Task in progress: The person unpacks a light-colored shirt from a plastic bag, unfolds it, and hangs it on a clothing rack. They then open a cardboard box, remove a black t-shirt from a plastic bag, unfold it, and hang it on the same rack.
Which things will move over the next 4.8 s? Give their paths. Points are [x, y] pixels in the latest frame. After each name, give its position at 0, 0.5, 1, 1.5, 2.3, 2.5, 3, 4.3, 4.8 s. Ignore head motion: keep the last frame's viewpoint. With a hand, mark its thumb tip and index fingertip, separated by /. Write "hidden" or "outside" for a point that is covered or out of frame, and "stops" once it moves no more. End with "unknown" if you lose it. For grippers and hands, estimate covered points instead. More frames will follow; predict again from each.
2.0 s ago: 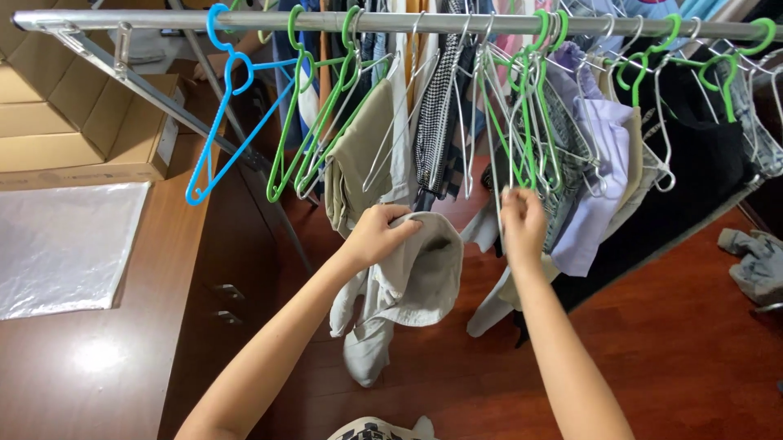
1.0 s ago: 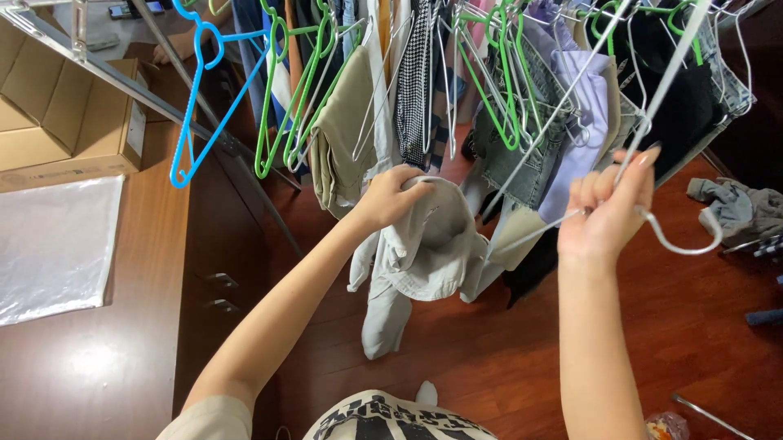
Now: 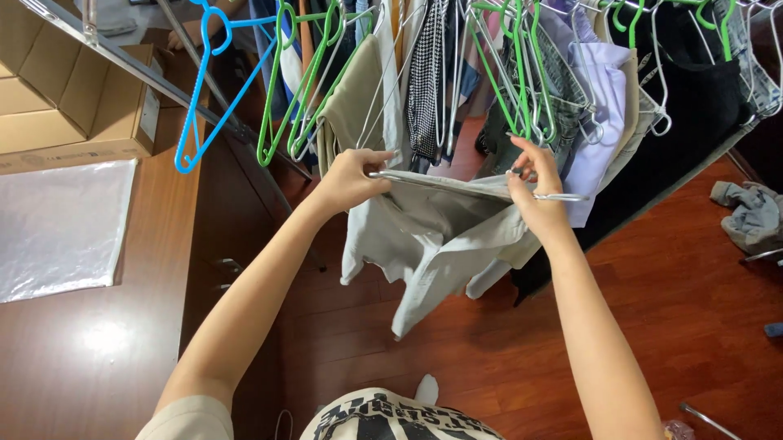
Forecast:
light grey shirt: [434, 238] [448, 244] [466, 267] [469, 283] [508, 277] [521, 267] [490, 174] [445, 123] [428, 177]
white wire hanger: [489, 191] [514, 199] [474, 203] [483, 210] [498, 191] [490, 170] [515, 23] hidden hidden
pair of empty wire hangers: [447, 83] [447, 83] [447, 83] [447, 83] [447, 83] [458, 78] [424, 75] [412, 93] [412, 93]
left hand: [387, 186]/[393, 160] [373, 183]/[380, 165] [428, 192]/[440, 183] [460, 218]/[448, 200] [435, 111]/[441, 147] [459, 103]/[448, 137] [441, 120]/[420, 126] [322, 228]/[322, 231] [158, 301]/[164, 297]
right hand: [509, 176]/[512, 139] [515, 187]/[501, 149] [470, 191]/[449, 157] [467, 184]/[456, 145] [532, 240]/[528, 234] [519, 220]/[514, 216] [512, 90]/[510, 92] [454, 230]/[463, 238] [295, 243]/[293, 248]

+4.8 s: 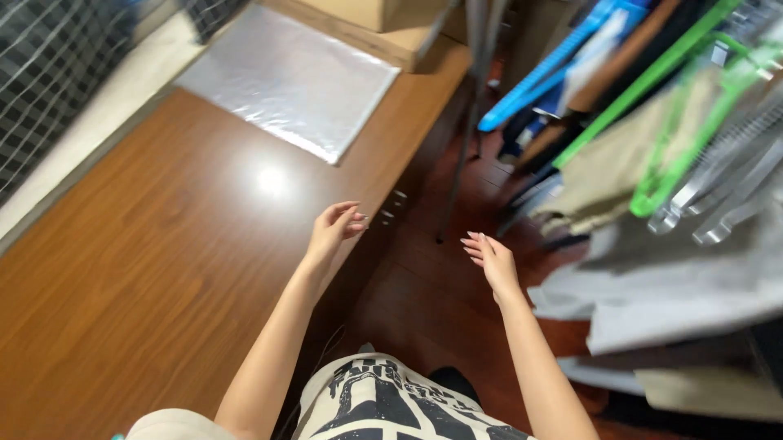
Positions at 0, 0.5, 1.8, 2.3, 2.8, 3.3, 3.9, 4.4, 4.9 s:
cardboard mailer box: hidden outside outside outside outside outside [47, 387] [137, 217] [197, 232]
left hand: [355, 208]/[355, 204] [210, 322]/[205, 316] outside outside outside outside outside [98, 373]/[74, 358] [119, 340]/[103, 331]
right hand: [481, 234]/[470, 235] [368, 173]/[358, 175] outside outside outside [164, 413]/[131, 429] [219, 183]/[219, 189] [278, 140]/[267, 141] [301, 173]/[306, 167]

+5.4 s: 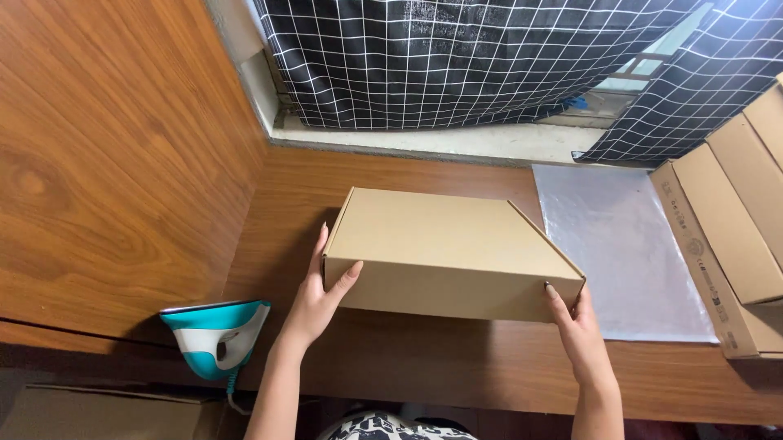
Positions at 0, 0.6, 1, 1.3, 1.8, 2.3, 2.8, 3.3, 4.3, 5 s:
cardboard mailer box: [450, 254] [460, 231] [463, 232] [458, 235] [442, 236] [440, 248] [439, 212] [438, 178] [435, 203] [435, 203]
black t-shirt in plastic bag: hidden hidden hidden hidden hidden hidden [421, 241] [421, 241] [421, 261] [555, 249]
left hand: [354, 266]/[321, 225] [375, 269]/[332, 192] [375, 269]/[336, 195] [366, 252]/[338, 207] [354, 264]/[335, 234] [341, 264]/[325, 238] [363, 160]/[315, 124] [373, 174]/[334, 138] [376, 249]/[355, 258] [454, 217]/[457, 210]
right hand: [552, 289]/[558, 266] [549, 287]/[595, 228] [554, 288]/[599, 225] [574, 269]/[583, 236] [550, 277]/[547, 251] [559, 286]/[550, 261] [552, 194]/[581, 136] [494, 173]/[545, 129] [457, 251]/[473, 254] [608, 270]/[623, 258]

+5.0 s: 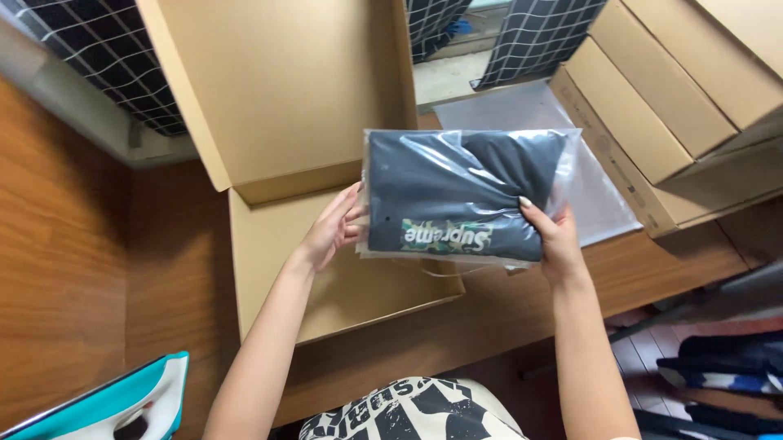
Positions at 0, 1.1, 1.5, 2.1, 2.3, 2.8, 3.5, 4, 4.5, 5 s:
cardboard mailer box: [324, 189] [324, 189] [326, 179] [326, 178] [324, 175] [325, 200] [320, 204] [327, 195] [321, 171] [322, 165]
black t-shirt in plastic bag: [462, 196] [551, 250] stops
left hand: [354, 194]/[360, 184] [374, 172]/[368, 156] [230, 146]/[200, 124] [220, 151]/[227, 176] [220, 156]/[230, 182] [200, 199]/[173, 172] [207, 244]/[213, 228] [251, 295]/[224, 250] [233, 252]/[213, 225] [159, 201]/[188, 220]
right hand: [518, 201]/[530, 183] [557, 225]/[579, 212] [429, 129]/[446, 114] [414, 115]/[418, 130] [414, 126]/[415, 128] [439, 126]/[436, 104] [463, 179]/[442, 164] [438, 225]/[432, 192] [450, 191]/[442, 161] [472, 124]/[460, 132]

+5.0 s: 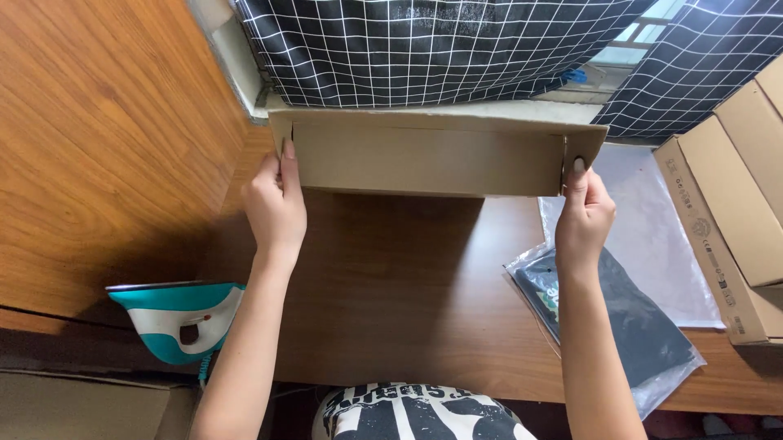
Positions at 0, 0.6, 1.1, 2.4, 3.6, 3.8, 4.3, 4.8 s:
cardboard mailer box: [431, 156] [428, 158] [425, 156] [445, 177] [442, 181] [441, 182] [439, 180] [439, 171]
left hand: [287, 148]/[299, 172] [289, 129]/[294, 140] [307, 132]/[271, 87] [333, 122]/[309, 92] [333, 131]/[313, 119] [330, 137]/[312, 130] [323, 136]/[311, 137] [316, 133]/[296, 125]
right hand: [575, 163]/[558, 168] [577, 150]/[566, 161] [544, 171]/[600, 133] [579, 176]/[632, 135] [576, 182]/[605, 155] [581, 181]/[599, 164] [593, 179]/[593, 174] [587, 166]/[592, 147]

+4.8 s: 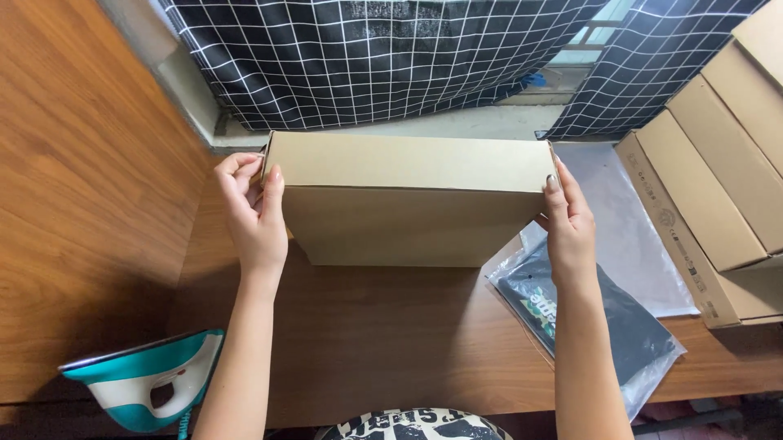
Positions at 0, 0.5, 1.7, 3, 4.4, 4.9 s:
cardboard mailer box: [406, 196] [392, 186] [398, 280] outside outside outside
left hand: [273, 169]/[251, 162] [258, 198]/[242, 194] [300, 299]/[301, 311] outside outside outside
right hand: [552, 178]/[555, 156] [533, 198]/[537, 170] [496, 296]/[494, 291] outside outside outside

